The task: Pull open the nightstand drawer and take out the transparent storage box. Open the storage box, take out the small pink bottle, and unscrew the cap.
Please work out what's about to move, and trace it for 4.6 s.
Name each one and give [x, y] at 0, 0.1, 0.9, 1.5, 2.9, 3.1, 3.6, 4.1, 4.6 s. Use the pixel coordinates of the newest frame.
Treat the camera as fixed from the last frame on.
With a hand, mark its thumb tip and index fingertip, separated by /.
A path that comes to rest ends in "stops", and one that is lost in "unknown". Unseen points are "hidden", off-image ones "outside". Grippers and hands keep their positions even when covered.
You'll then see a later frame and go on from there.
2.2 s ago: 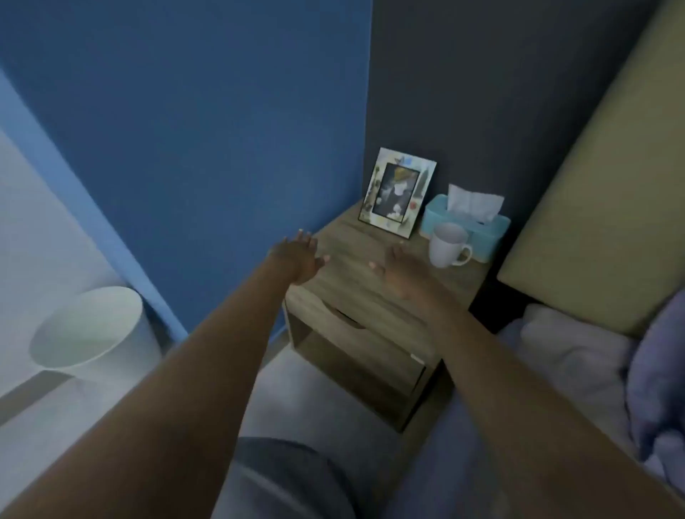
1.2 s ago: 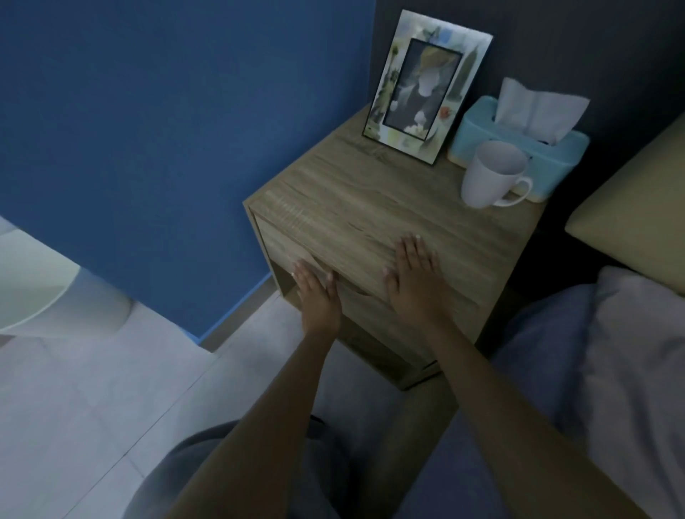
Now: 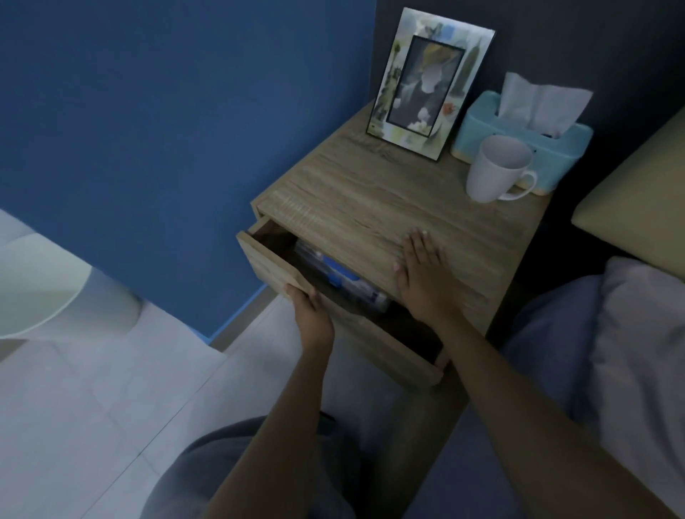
wooden nightstand drawer: [337, 305] [333, 312] [322, 328] [316, 346] [315, 320] stops
transparent storage box with blue handle: [342, 276] [342, 276] [342, 276] [342, 276] [312, 304] [307, 296] [310, 238] [368, 176] [364, 162]
left hand: [312, 287]/[288, 280] [303, 295]/[280, 288] [267, 301]/[249, 291] [250, 319]/[229, 311] [283, 257]/[279, 275] [275, 244]/[271, 266] [254, 173]/[248, 206] [320, 135]/[308, 161] [316, 139]/[309, 170]
right hand: [399, 261]/[410, 234] [399, 261]/[410, 234] [400, 262]/[410, 234] [401, 262]/[411, 234] [355, 317]/[354, 320] [352, 314]/[355, 313] [379, 238]/[366, 246] [437, 150]/[433, 171] [419, 135]/[407, 156]

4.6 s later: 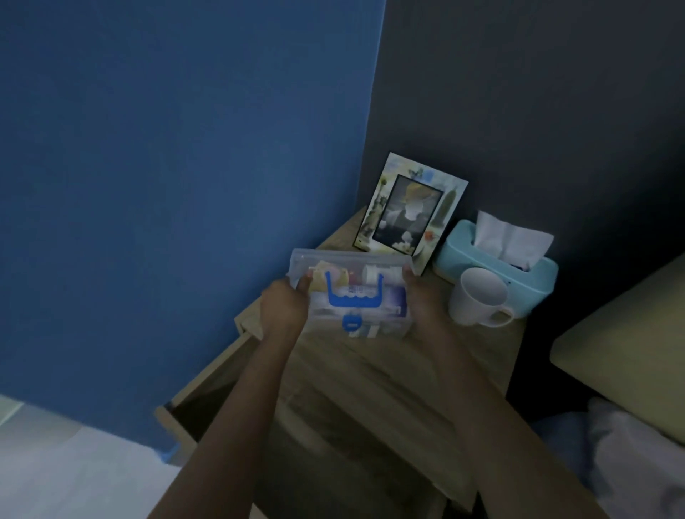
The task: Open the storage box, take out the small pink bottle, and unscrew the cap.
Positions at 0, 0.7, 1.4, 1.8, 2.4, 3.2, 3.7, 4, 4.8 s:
left hand: [306, 268]/[297, 293] [316, 319]/[319, 328] [348, 310]/[363, 319] [347, 311]/[362, 316] [346, 322]/[361, 324] [300, 299]/[299, 288] [294, 305]/[279, 287] stops
right hand: [403, 266]/[392, 278] [402, 264]/[405, 262] [402, 263]/[404, 261] [403, 263]/[405, 260] [402, 263]/[404, 260] [432, 273]/[399, 294] [435, 225]/[417, 220] [407, 235]/[413, 221] [335, 262]/[342, 259]

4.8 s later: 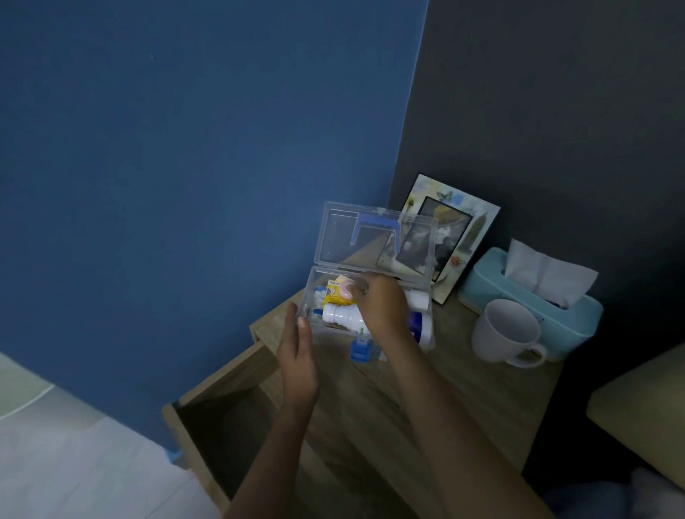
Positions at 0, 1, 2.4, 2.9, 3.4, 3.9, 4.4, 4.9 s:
pink bottle cap: [347, 289] [347, 289] [421, 359] [448, 404] [451, 411] [445, 410] [448, 419] [441, 423]
small clear pill bottle: hidden hidden [420, 364] [444, 409] [448, 418] [442, 416] [447, 419] [443, 423]
left hand: [300, 319]/[292, 302] [299, 302]/[289, 287] [349, 330]/[356, 310] [424, 391]/[439, 400] [438, 400]/[453, 407] [429, 403]/[443, 409] [454, 403]/[455, 400] [442, 402]/[448, 419]
right hand: [352, 280]/[360, 277] [391, 290]/[411, 276] [408, 368]/[411, 334] [440, 414]/[446, 367] [440, 419]/[443, 373] [441, 425]/[450, 393] [440, 424]/[450, 396] [437, 426]/[445, 401]

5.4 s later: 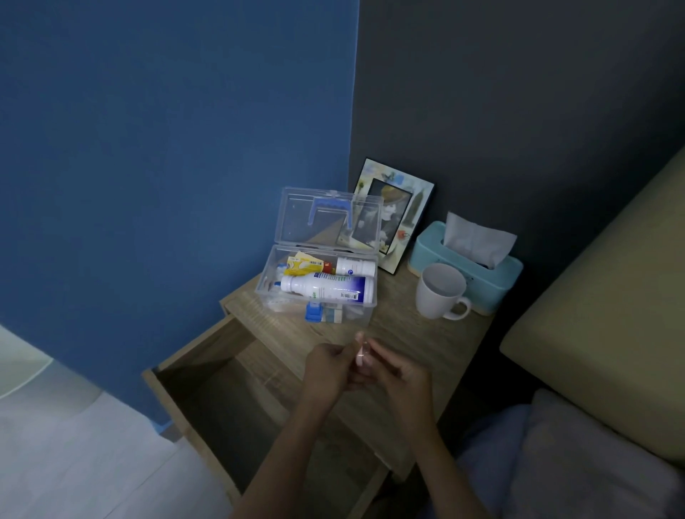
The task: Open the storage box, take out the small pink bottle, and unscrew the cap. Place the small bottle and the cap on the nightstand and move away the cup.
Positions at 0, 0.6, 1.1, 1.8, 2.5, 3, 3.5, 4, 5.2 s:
pink bottle cap: [361, 355] [365, 350] [368, 345] [367, 344] [364, 350] [362, 359] [359, 369] [359, 374] [357, 369]
small clear pill bottle: [366, 358] [373, 351] [374, 351] [374, 350] [375, 352] [383, 358] [382, 378] stops
left hand: [361, 331]/[371, 360] [359, 334]/[371, 347] [371, 348]/[369, 332] [369, 349]/[371, 333] [364, 347]/[368, 335] [364, 364]/[363, 346] [360, 378]/[363, 357] [360, 378]/[360, 354] [346, 392]/[337, 351]
right hand: [365, 359]/[366, 336] [372, 357]/[375, 335] [373, 355]/[374, 336] [372, 353]/[374, 333] [372, 364]/[376, 339] [377, 368]/[385, 344] [380, 386]/[384, 364] [377, 390]/[385, 363] [440, 325]/[458, 310]

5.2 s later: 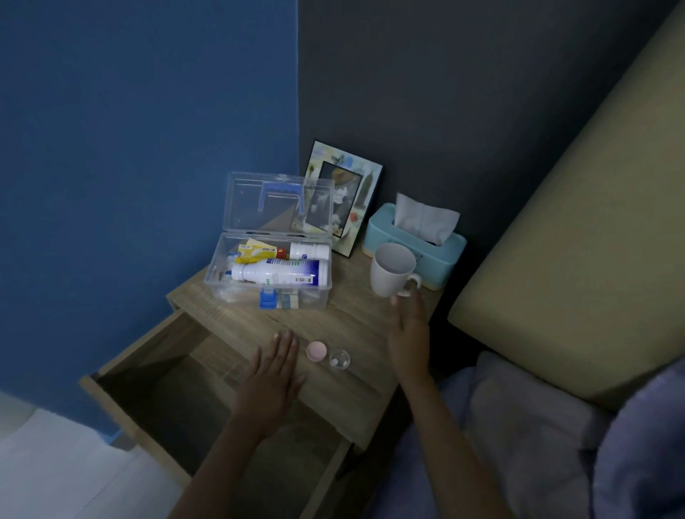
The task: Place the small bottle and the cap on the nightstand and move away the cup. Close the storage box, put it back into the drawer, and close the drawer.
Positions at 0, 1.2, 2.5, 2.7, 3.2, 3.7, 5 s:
white mug: [393, 270] [381, 293] [338, 306] stops
left hand: [305, 374]/[295, 335] [304, 373]/[295, 335] [220, 282]/[186, 268] [221, 271]/[194, 263] [208, 270]/[204, 263] [189, 265]/[209, 260] [209, 267]/[216, 279]
right hand: [393, 301]/[408, 285] [409, 297]/[397, 314] [365, 210]/[348, 214] [333, 191]/[333, 206] [343, 175]/[336, 191] [321, 241]/[326, 228] [318, 261]/[317, 257]

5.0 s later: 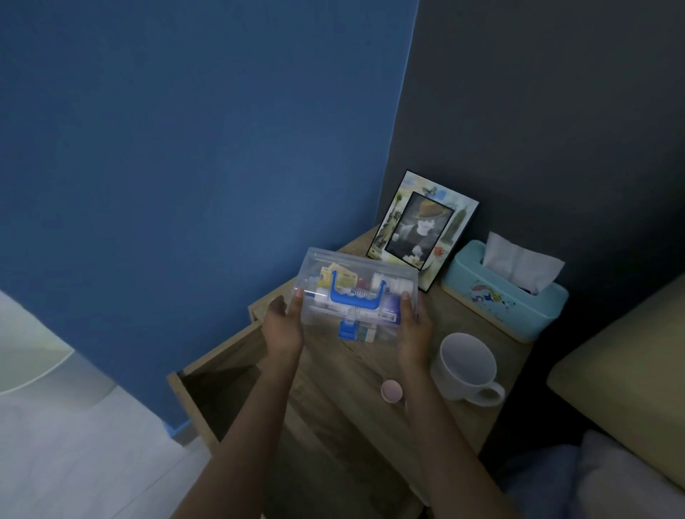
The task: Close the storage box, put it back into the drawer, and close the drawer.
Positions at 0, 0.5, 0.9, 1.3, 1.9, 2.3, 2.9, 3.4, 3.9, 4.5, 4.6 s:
transparent storage box with blue handle: [354, 296] [354, 296] [353, 295] [353, 293] [353, 294] [353, 295] [353, 294] [351, 297] [352, 297] [327, 315] [315, 324]
left hand: [299, 287]/[300, 298] [337, 322]/[351, 331] [343, 320]/[348, 332] [348, 306]/[345, 324] [346, 315]/[343, 333] [346, 311]/[349, 329] [344, 306]/[344, 326] [343, 317]/[360, 338] [296, 277]/[295, 286] [275, 276]/[281, 284] [261, 283]/[269, 292]
right hand: [405, 296]/[402, 290] [406, 294]/[402, 291] [405, 295]/[400, 293] [405, 296]/[399, 295] [406, 296]/[397, 297] [406, 297]/[399, 296] [406, 297]/[400, 296] [404, 297]/[393, 300] [409, 284]/[397, 296] [386, 317]/[368, 326] [374, 334]/[363, 338]

